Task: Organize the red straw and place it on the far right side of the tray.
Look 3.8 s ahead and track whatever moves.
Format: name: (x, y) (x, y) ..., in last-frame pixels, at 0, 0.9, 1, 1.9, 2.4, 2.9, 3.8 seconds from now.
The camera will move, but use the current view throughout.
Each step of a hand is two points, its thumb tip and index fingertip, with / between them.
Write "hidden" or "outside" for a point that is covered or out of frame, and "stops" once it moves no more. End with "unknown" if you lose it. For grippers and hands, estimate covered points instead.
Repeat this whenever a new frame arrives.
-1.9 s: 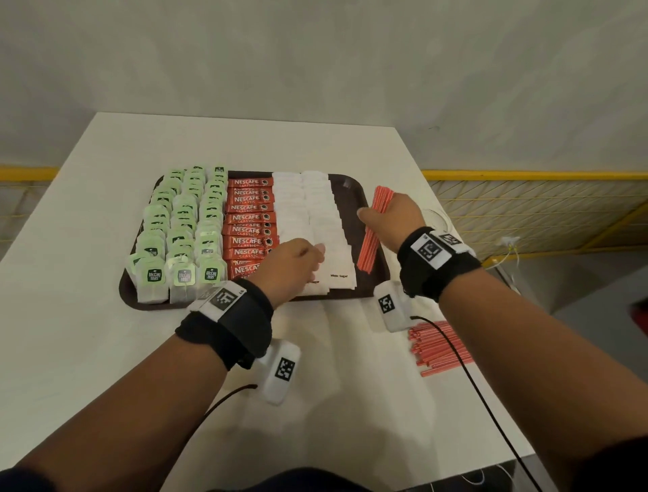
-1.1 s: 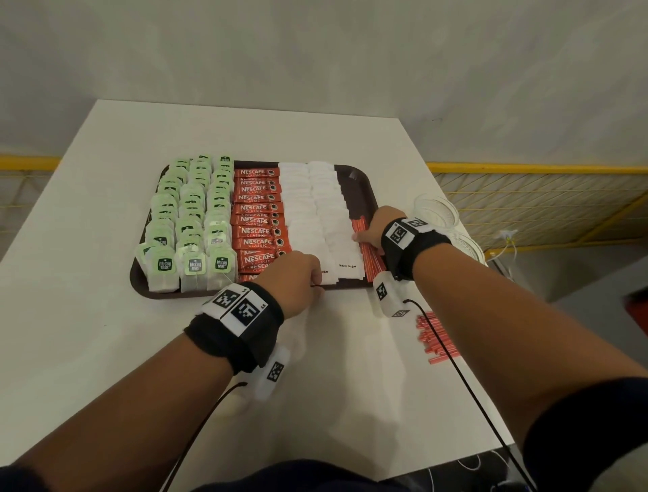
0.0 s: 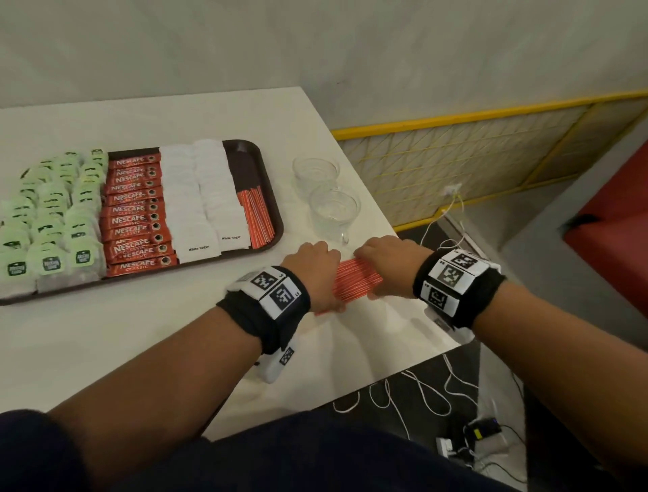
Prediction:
bundle of red straws: (353, 280) (353, 275) (353, 275) (353, 277) (336, 273) (210, 206) (114, 252)
left hand: (348, 305)/(334, 268) (335, 271)/(335, 261) (336, 272)/(334, 263) (337, 277)/(336, 267) (333, 280)/(323, 277) (245, 214)/(249, 195) (157, 231)/(115, 250)
right hand: (369, 300)/(359, 262) (357, 288)/(355, 272) (356, 287)/(355, 273) (358, 289)/(356, 275) (337, 287)/(345, 277) (228, 265)/(231, 259) (80, 124)/(89, 169)

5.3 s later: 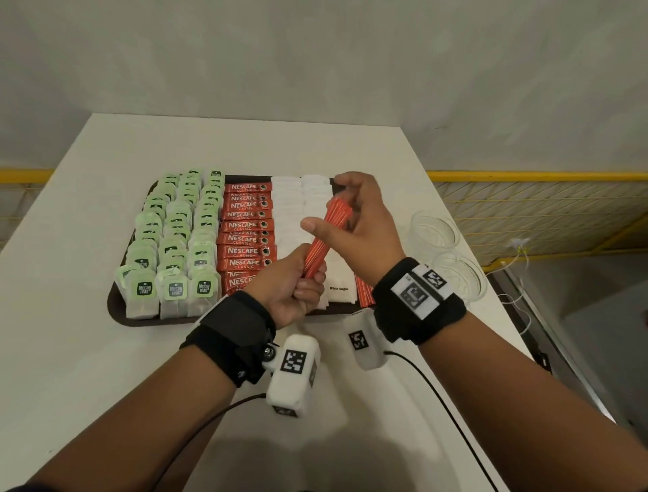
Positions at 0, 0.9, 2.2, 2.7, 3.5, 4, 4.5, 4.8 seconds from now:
bundle of red straws: (363, 290) (363, 290) (363, 290) (363, 290) (278, 253) (265, 245) (271, 244) (271, 244)
bundle of red straws: (322, 243) (355, 194) (344, 216) (346, 215) (274, 200) (264, 191) stops
brown tray of sachets: (248, 246) (248, 246) (248, 246) (248, 246) (175, 235) (168, 227) (165, 220) (165, 220)
left hand: (317, 248)/(319, 269) (324, 307)/(325, 301) (312, 287)/(304, 282) (90, 270)/(85, 264) (4, 288)/(18, 282) outside/(9, 268) outside (197, 186)/(196, 163)
right hand: (305, 220)/(331, 191) (341, 190)/(356, 194) (349, 214)/(361, 215) (371, 255)/(379, 251) (293, 246)/(303, 244) (277, 240)/(289, 232) (292, 231)/(301, 230) (331, 181)/(349, 163)

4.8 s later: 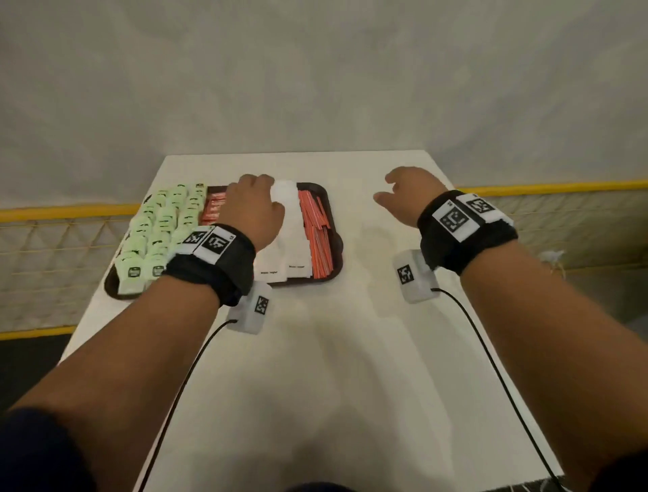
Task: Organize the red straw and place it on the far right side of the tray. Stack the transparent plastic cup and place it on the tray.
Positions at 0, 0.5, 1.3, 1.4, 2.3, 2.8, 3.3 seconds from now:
transparent plastic cup: (465, 239) (465, 239) (444, 232) (432, 227) (292, 191) (315, 211) (367, 234)
transparent plastic cup: (489, 275) (489, 275) (483, 266) (477, 262) (349, 194) stops
left hand: (267, 204)/(264, 186) (470, 257)/(464, 210) (452, 254)/(430, 214) (441, 248)/(417, 212) (306, 202)/(269, 175) (322, 223)/(303, 189) (365, 250)/(353, 203)
right hand: (375, 192)/(388, 179) (525, 267)/(533, 240) (496, 293)/(501, 293) (488, 284)/(494, 286) (349, 207)/(355, 211) (355, 192)/(362, 211) (391, 222)/(379, 228)

